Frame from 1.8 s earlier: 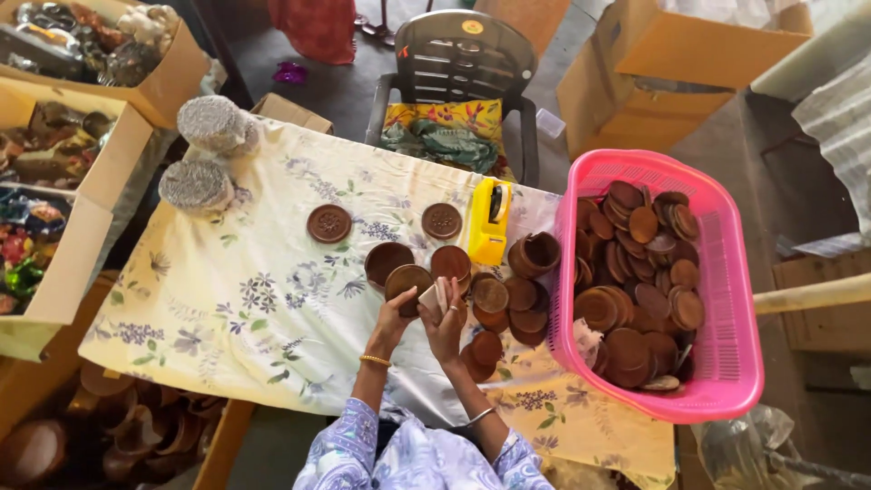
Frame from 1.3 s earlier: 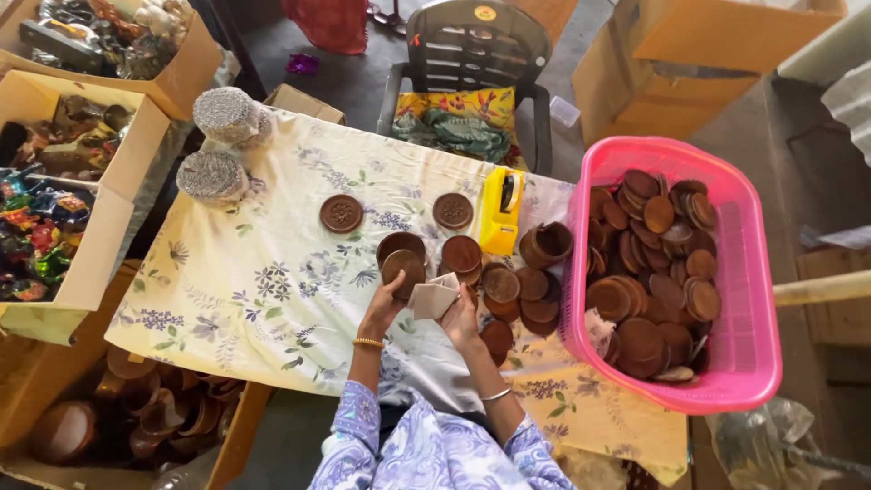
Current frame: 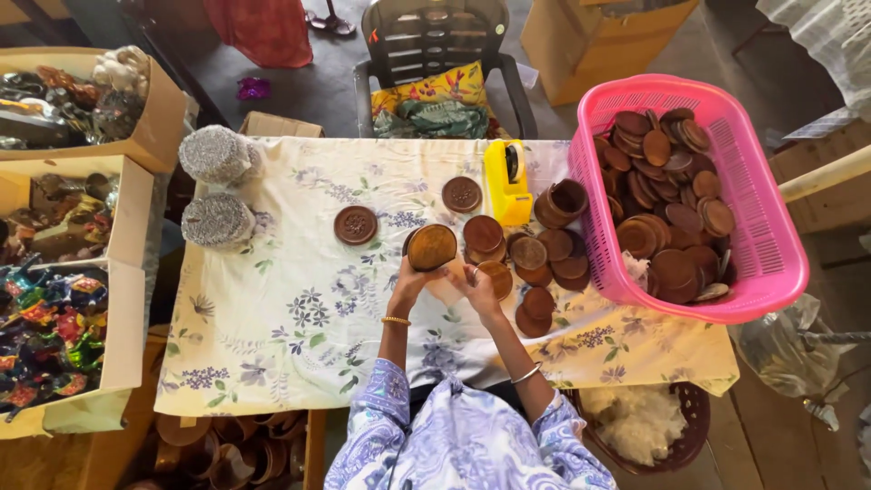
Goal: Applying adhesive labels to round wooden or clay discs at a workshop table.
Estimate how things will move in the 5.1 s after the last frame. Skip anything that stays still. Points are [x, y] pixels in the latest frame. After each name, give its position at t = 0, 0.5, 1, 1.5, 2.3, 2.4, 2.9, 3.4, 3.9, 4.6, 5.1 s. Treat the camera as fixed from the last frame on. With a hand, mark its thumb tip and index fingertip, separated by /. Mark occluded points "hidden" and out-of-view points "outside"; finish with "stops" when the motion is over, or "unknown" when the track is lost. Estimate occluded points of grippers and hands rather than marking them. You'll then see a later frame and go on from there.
round brown wooden coaster: [431, 248] [447, 258] [443, 249] [448, 266] [454, 259] [454, 270] [476, 278] [463, 277] [438, 275] [454, 294] [445, 285]
folded pale piece of sandpaper: [450, 282] [471, 247] [446, 256] [456, 251] [448, 259] [455, 254] [484, 262] [474, 255] hidden hidden hidden
left hand: [447, 272]/[443, 252] [420, 240]/[452, 239] [410, 242]/[447, 240] [421, 241]/[458, 248] [416, 244]/[448, 246] [436, 248]/[457, 248] [468, 259]/[481, 258] [449, 252]/[462, 259] [427, 245]/[445, 267] [450, 258]/[446, 280] [448, 303]/[445, 287]
right hand: [447, 277]/[451, 266] [464, 258]/[473, 249] [429, 289]/[439, 252] [447, 265]/[443, 248] [436, 278]/[434, 253] [449, 266]/[449, 240] [472, 277]/[477, 252] [463, 270]/[465, 246] [436, 264]/[435, 241] [449, 259]/[444, 255] [447, 253]/[441, 253]

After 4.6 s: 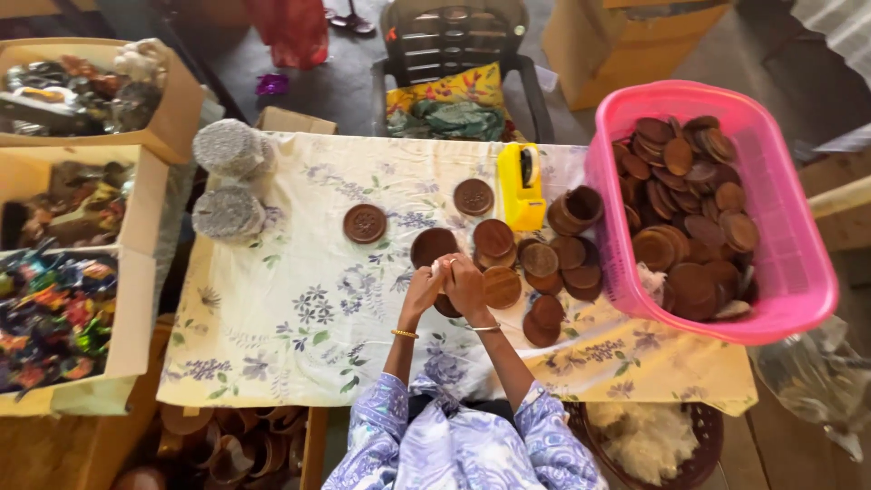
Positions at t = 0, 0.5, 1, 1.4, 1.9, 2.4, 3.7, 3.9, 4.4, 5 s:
round brown wooden coaster: [448, 298] [439, 289] [444, 276] [436, 259] [426, 275] [437, 273] [431, 257] [437, 255] [440, 301] [444, 257]
folded pale piece of sandpaper: hidden hidden [458, 254] [451, 258] [443, 264] [456, 268] [446, 262] [447, 267] [451, 288] [459, 264]
left hand: [445, 262]/[440, 284] [441, 307]/[438, 291] [447, 290]/[449, 273] [414, 240]/[421, 260] [423, 240]/[418, 261] [429, 253]/[431, 285] [427, 246]/[433, 269] [429, 246]/[428, 268] [434, 270]/[431, 283] [419, 240]/[428, 263]
right hand: [441, 263]/[438, 258] [439, 257]/[434, 256] [463, 241]/[457, 258] [457, 254]/[453, 259] [441, 249]/[441, 268] [452, 251]/[451, 268] [455, 243]/[441, 248] [459, 252]/[446, 257] [440, 268]/[445, 281] [476, 246]/[462, 255]

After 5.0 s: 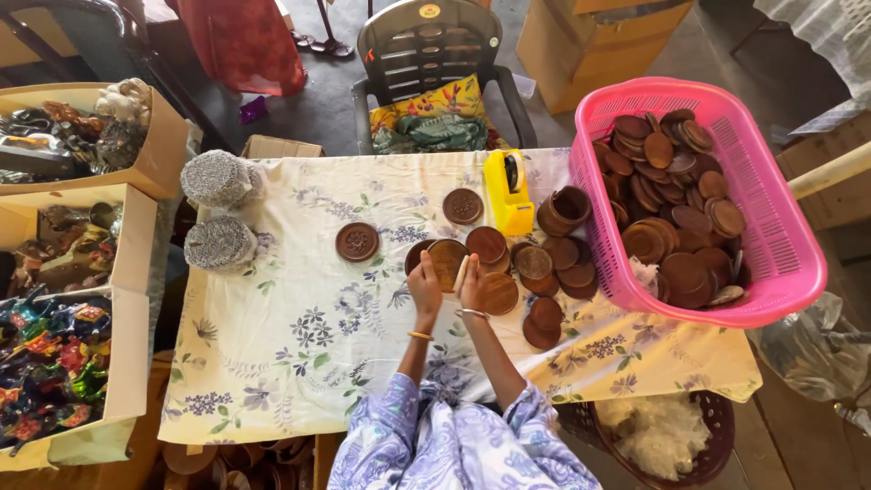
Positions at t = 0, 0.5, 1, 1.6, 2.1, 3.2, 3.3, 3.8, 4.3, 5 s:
round brown wooden coaster: [446, 265] [442, 305] [437, 263] [436, 271] [440, 259] [432, 267] [427, 268] [430, 266] [432, 271] [432, 276]
folded pale piece of sandpaper: [461, 272] [452, 290] [453, 269] [440, 255] [439, 257] [451, 261] [437, 271] [428, 272] [441, 256] [436, 257]
left hand: [420, 251]/[431, 272] [429, 271]/[440, 270] [415, 252]/[427, 276] [427, 251]/[428, 275] [425, 248]/[426, 274] [408, 253]/[432, 236] [405, 257]/[428, 238] [403, 253]/[428, 236] [414, 254]/[439, 242] [417, 254]/[437, 247]
right hand: [477, 253]/[464, 263] [439, 272]/[439, 288] [464, 251]/[453, 267] [436, 257]/[445, 236] [435, 256]/[447, 227] [438, 261]/[445, 251] [429, 271]/[440, 261] [423, 278]/[425, 269] [441, 271]/[433, 253] [442, 267]/[432, 245]

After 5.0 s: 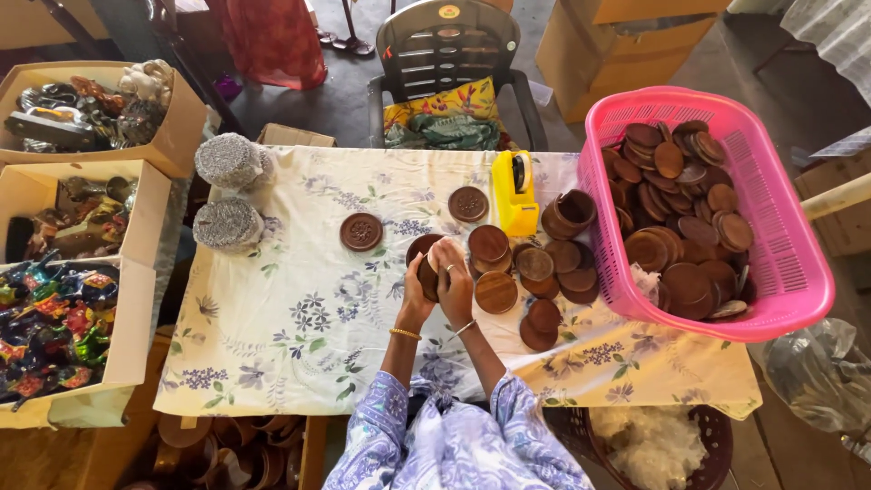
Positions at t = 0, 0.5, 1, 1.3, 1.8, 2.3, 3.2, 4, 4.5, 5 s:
round brown wooden coaster: [431, 275] [426, 275] [411, 265] [421, 270] [416, 272] [424, 264] stops
folded pale piece of sandpaper: [437, 256] [434, 256] [415, 274] [418, 280] [445, 280] [432, 283] [451, 256] [436, 265] [456, 262] [440, 254]
left hand: [418, 252]/[439, 248] [408, 254]/[429, 244] [390, 252]/[417, 235] [396, 254]/[420, 239] [396, 252]/[423, 238] [405, 244]/[433, 234] [405, 243]/[433, 232] [415, 247]/[438, 236] [419, 251]/[434, 238] [419, 244]/[443, 231]
right hand: [442, 266]/[433, 244] [434, 263]/[438, 241] [416, 290]/[402, 282] [422, 291]/[408, 283] [445, 289]/[434, 286] [440, 289]/[425, 285] [452, 266]/[441, 258] [440, 270]/[428, 265] [454, 272]/[446, 251] [420, 281]/[434, 242]

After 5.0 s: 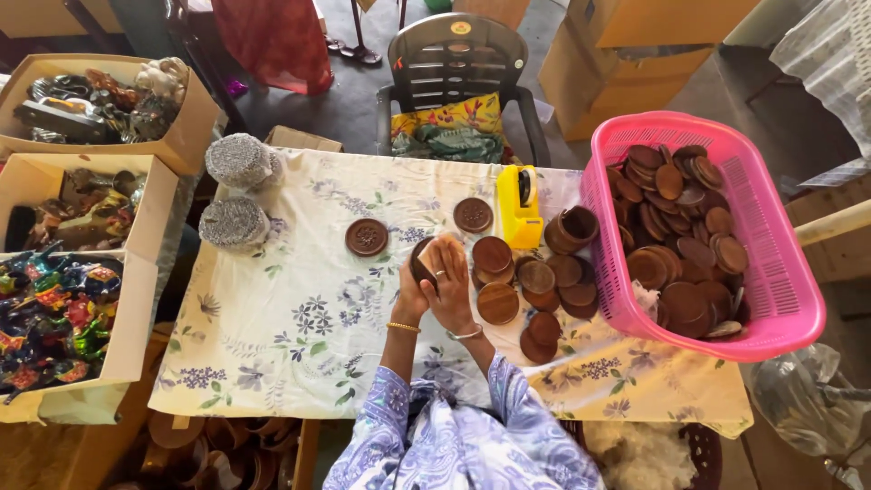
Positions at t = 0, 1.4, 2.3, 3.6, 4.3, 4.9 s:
round brown wooden coaster: [429, 267] [423, 269] [428, 267] [433, 259] [437, 286] [438, 287]
left hand: [418, 245]/[442, 233] [396, 242]/[440, 241] [385, 244]/[433, 240] [399, 241]/[424, 240] [424, 243]/[439, 261] [427, 243]/[431, 273]
right hand: [419, 281]/[434, 243] [414, 282]/[414, 253] [429, 268]/[425, 247] [445, 272]/[452, 244] [443, 259]/[436, 246] [454, 261]/[455, 250]

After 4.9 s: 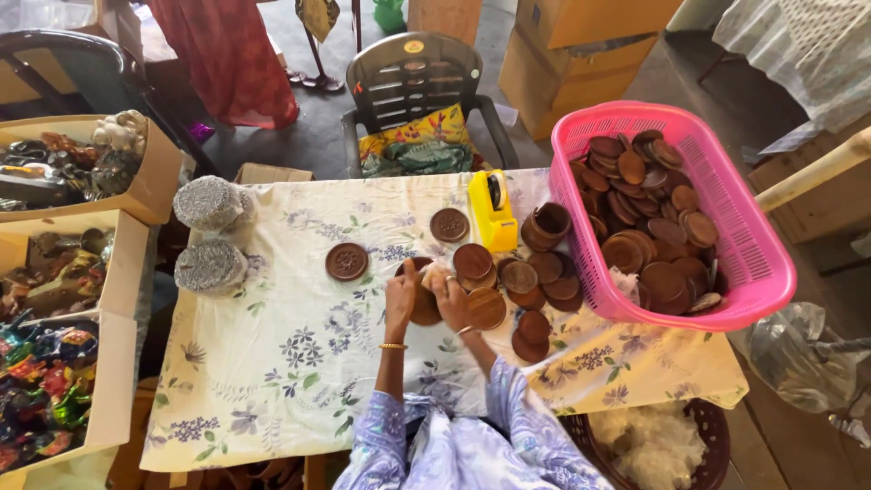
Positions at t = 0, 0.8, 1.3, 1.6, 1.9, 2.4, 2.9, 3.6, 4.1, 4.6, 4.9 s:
round brown wooden coaster: [425, 301] [429, 291] [430, 286] [432, 321] [423, 284] [416, 294] [406, 282] stops
folded pale piece of sandpaper: [434, 278] [448, 278] [446, 285] [439, 302] [443, 289] [444, 287] [416, 325] [494, 326] [462, 311] [465, 312] [449, 312]
round golden-brown wooden coaster: [486, 309] [486, 309] [486, 309] [486, 309] [486, 309] [486, 309] [486, 309] [486, 309] [486, 309] [480, 304] [462, 300]
left hand: [409, 258]/[417, 287] [417, 275]/[423, 284] [411, 272]/[424, 287] [417, 299]/[429, 311] [408, 275]/[425, 287] [410, 283]/[422, 299] [391, 292]/[389, 272] [406, 299]/[404, 283] [406, 334]/[406, 318] [419, 321]/[421, 309] [416, 305]/[426, 298]
right hand: [437, 273]/[438, 262] [444, 271]/[444, 259] [449, 279]/[453, 265] [438, 300]/[424, 293] [443, 284]/[448, 269] [438, 285]/[431, 271] [418, 311]/[414, 306] [498, 326]/[501, 307] [449, 330]/[466, 289] [453, 331]/[473, 299] [431, 324]/[452, 295]

